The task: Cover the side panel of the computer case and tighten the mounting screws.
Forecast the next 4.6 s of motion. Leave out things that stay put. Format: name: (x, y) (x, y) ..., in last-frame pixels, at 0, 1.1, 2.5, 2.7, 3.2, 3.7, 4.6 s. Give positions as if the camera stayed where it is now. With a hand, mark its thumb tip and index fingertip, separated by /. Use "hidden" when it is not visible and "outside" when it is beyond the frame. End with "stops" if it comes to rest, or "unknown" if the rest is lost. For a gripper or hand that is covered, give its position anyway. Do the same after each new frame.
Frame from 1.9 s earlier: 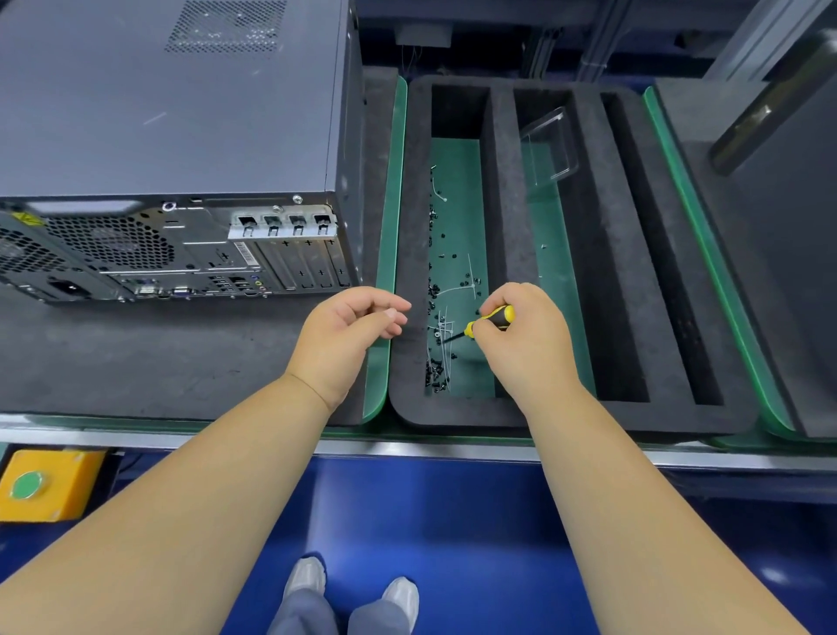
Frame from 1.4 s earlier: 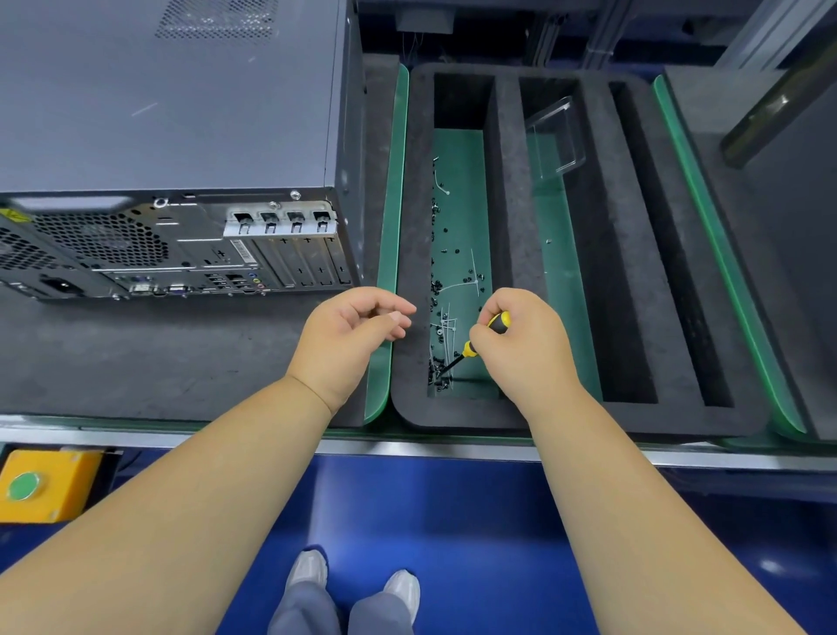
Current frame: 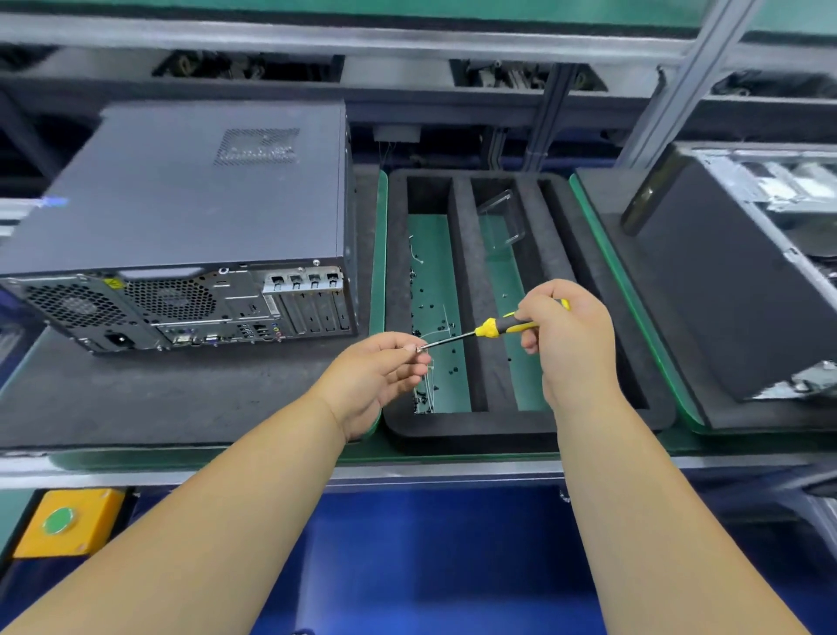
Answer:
yellow and black screwdriver: (494, 327) (162, 332) (51, 353) (59, 349) (53, 346) (43, 343) (58, 351)
small silver screw: (418, 350) (99, 344) (75, 276) (76, 274) (68, 271) (72, 271) (58, 275)
left hand: (412, 349)/(425, 347) (112, 335)/(122, 336) (106, 280)/(116, 279) (104, 279)/(116, 277) (105, 273)/(88, 280) (98, 272)/(91, 283) (92, 287)/(107, 295)
right hand: (526, 310)/(526, 314) (188, 326)/(183, 318) (42, 351)/(31, 357) (43, 345)/(48, 347) (55, 345)/(32, 343) (46, 350)/(10, 347) (61, 329)/(24, 352)

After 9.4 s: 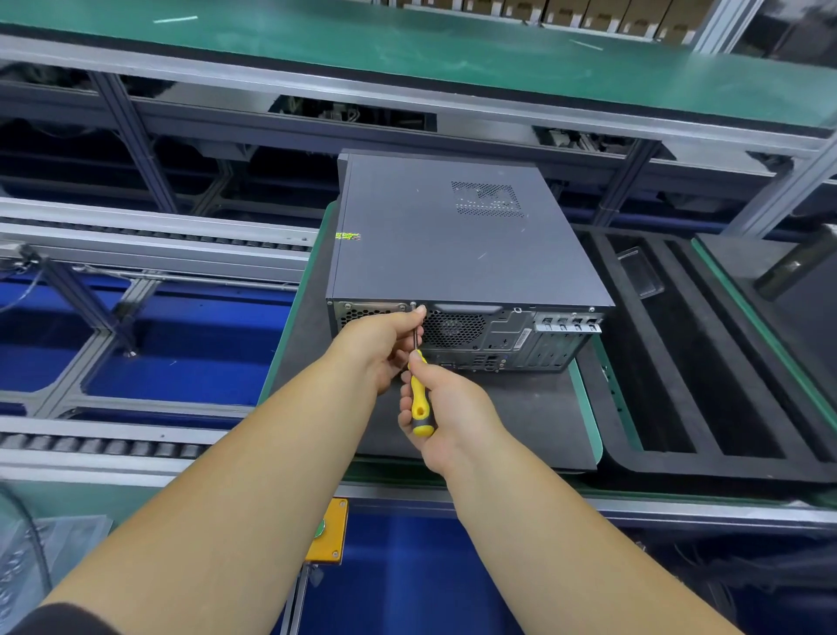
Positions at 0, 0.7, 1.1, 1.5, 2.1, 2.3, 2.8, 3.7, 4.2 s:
yellow and black screwdriver: (417, 369) (426, 368) (474, 407) (391, 502) outside outside outside outside outside
left hand: (426, 311)/(422, 323) (431, 305)/(421, 332) (449, 365)/(455, 372) (368, 436)/(372, 449) (160, 582)/(151, 595) (142, 598)/(128, 615) (139, 605)/(118, 592) (281, 576)/(309, 517) (279, 572)/(307, 527)
right hand: (404, 355)/(393, 377) (423, 350)/(390, 370) (443, 392)/(423, 403) (460, 445)/(449, 428) (310, 501)/(301, 492) (310, 501)/(299, 496) (326, 487)/(315, 484) (333, 570)/(315, 518) (333, 570)/(315, 525)

